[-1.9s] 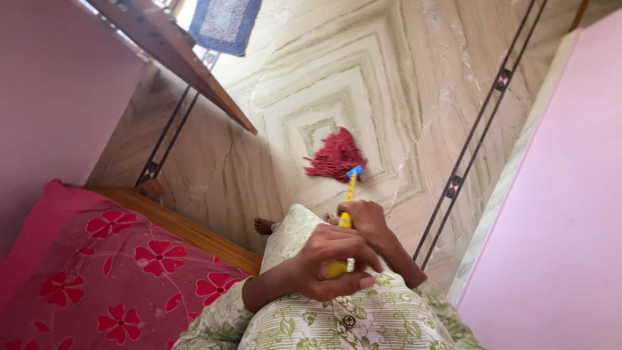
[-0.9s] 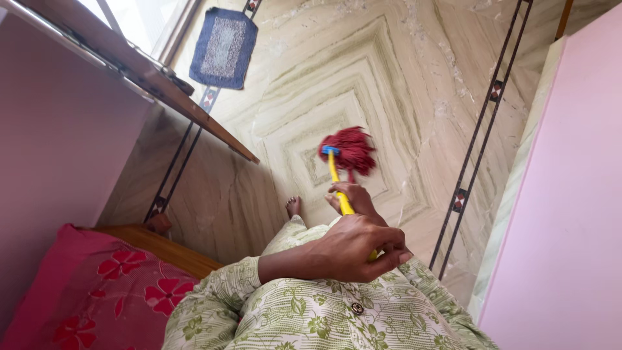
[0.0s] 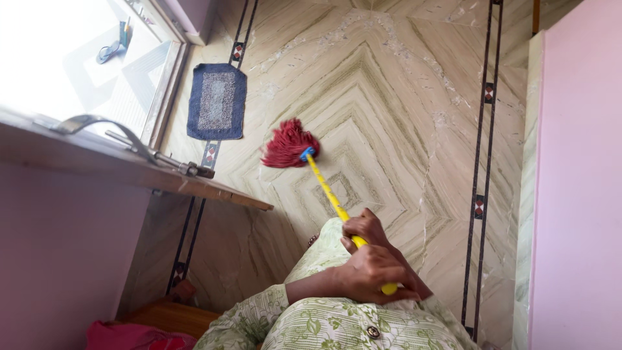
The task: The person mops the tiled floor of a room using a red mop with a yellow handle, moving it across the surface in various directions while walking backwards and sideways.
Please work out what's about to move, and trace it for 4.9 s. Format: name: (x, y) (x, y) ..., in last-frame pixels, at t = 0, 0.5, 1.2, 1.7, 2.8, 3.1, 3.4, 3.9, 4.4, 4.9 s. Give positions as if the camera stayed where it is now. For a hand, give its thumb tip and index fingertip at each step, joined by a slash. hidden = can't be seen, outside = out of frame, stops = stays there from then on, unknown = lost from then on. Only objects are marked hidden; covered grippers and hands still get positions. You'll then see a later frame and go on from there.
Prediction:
red string mop with yellow handle: (323, 182) (454, 185) (496, 156) (458, 110) (537, 200) (504, 149) (425, 97) (323, 75) (315, 70) (358, 5)
left hand: (414, 300)/(408, 288) (454, 279)/(448, 272) (535, 200)/(526, 203) (535, 176)/(535, 174) (570, 225)/(579, 228) (566, 201)/(580, 202) (495, 146)/(511, 137) (443, 70)/(427, 32) (420, 25)/(411, 21) (447, 20)/(434, 18)
right hand: (343, 242)/(351, 238) (414, 227)/(427, 233) (446, 187)/(444, 181) (431, 153)/(426, 150) (475, 223)/(476, 216) (462, 185)/(460, 181) (409, 143)/(403, 138) (343, 137)/(335, 132) (335, 123)/(327, 119) (362, 64)/(355, 62)

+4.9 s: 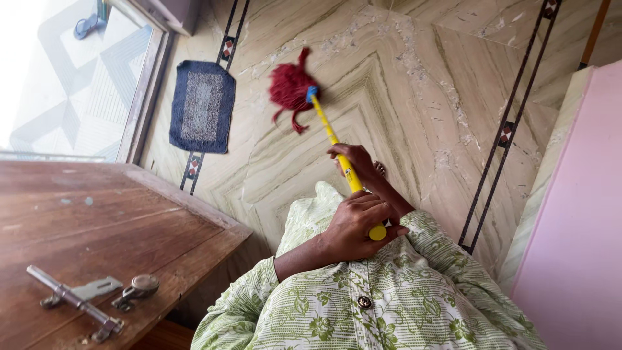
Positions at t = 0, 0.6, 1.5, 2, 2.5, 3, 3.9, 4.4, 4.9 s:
red string mop with yellow handle: (326, 123) (512, 127) (490, 27) outside outside outside outside outside outside
left hand: (404, 234)/(390, 225) (496, 201)/(503, 188) (523, 51)/(516, 54) outside outside outside outside outside outside
right hand: (335, 160)/(328, 156) (454, 160)/(462, 150) (446, 78)/(442, 67) (361, 24)/(358, 16) (368, 14)/(364, 6) (465, 17)/(466, 8) (540, 47)/(541, 38) outside outside

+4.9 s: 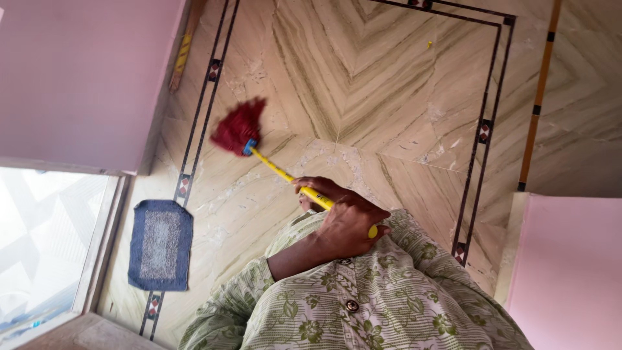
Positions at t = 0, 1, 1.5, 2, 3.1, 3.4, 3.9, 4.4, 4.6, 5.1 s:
red string mop with yellow handle: (275, 168) (388, 159) (515, 280) outside (337, 264) (336, 275) outside outside outside outside
left hand: (387, 233)/(387, 218) (437, 286)/(454, 278) outside outside outside outside outside outside outside outside
right hand: (305, 202)/(301, 188) (371, 194)/(374, 187) (455, 279)/(460, 277) (441, 316)/(446, 317) (299, 279)/(308, 270) (310, 293)/(319, 285) outside outside outside outside

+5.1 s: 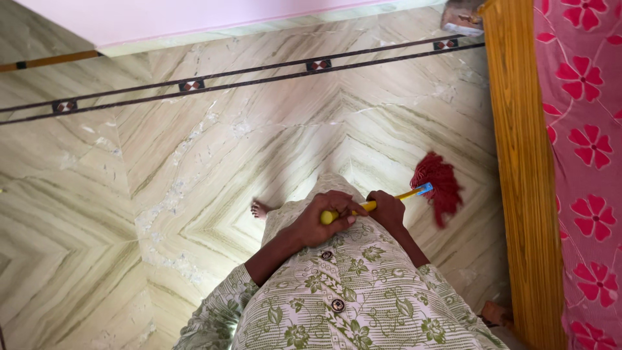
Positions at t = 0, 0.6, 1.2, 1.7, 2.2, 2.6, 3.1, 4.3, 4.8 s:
red string mop with yellow handle: (404, 195) (277, 134) (174, 216) (229, 209) (292, 148) (332, 148) (257, 172) (47, 297) (37, 241)
left hand: (356, 219)/(337, 220) (280, 218)/(287, 212) (296, 222)/(293, 206) (366, 227)/(371, 212) (399, 244)/(400, 227) (379, 253)/(384, 247) (289, 250)/(296, 241) (113, 291)/(59, 291) (97, 221)/(87, 223)
right hand: (364, 208)/(370, 202) (281, 159)/(279, 155) (237, 216)/(219, 208) (278, 208)/(271, 203) (325, 173)/(317, 163) (342, 179)/(342, 167) (272, 198)/(264, 190) (137, 261)/(120, 271) (151, 221)/(147, 227)

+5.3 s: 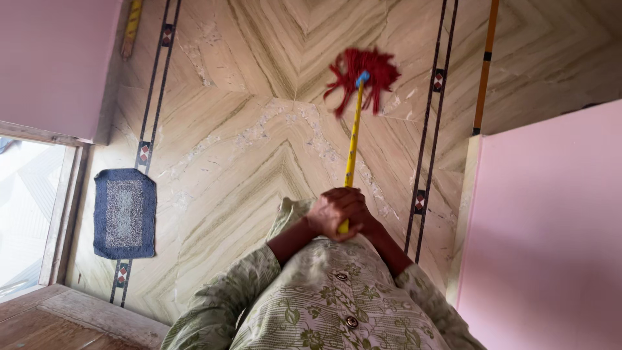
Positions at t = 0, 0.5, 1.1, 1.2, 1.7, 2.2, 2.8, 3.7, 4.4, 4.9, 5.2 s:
red string mop with yellow handle: (356, 126) (376, 87) (416, 28) (419, 25) outside outside outside outside outside outside outside
left hand: (363, 224)/(364, 207) (379, 173)/(386, 155) (423, 102)/(422, 91) (432, 96)/(432, 83) (502, 4)/outside outside outside outside outside outside outside
right hand: (335, 210)/(333, 203) (354, 179)/(352, 174) (383, 124)/(377, 118) (388, 124)/(381, 117) (433, 67)/(420, 62) (455, 45)/(450, 45) (472, 12)/(466, 7) outside outside outside outside

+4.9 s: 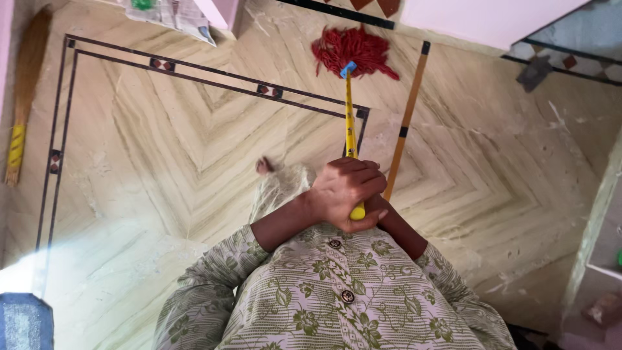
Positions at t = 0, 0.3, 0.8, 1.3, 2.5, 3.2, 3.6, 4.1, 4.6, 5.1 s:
red string mop with yellow handle: (349, 112) (323, 113) (197, 139) (189, 145) (313, 182) (49, 130) (49, 156) (190, 187) (308, 264) (234, 280)
left hand: (381, 211)/(377, 189) (335, 201)/(335, 184) (237, 220)/(229, 199) (203, 238)/(200, 208) (264, 255)/(289, 228) (89, 191)/(84, 170) (51, 256)/(16, 212) (165, 302)/(167, 275) (270, 349)/(282, 334) outside
right hand: (386, 210)/(375, 196) (343, 166)/(330, 161) (237, 201)/(230, 195) (233, 203)/(221, 185) (279, 249)/(271, 223) (113, 191)/(99, 176) (126, 241)/(111, 228) (212, 266)/(206, 246) (288, 284)/(293, 265) (212, 313)/(211, 294)

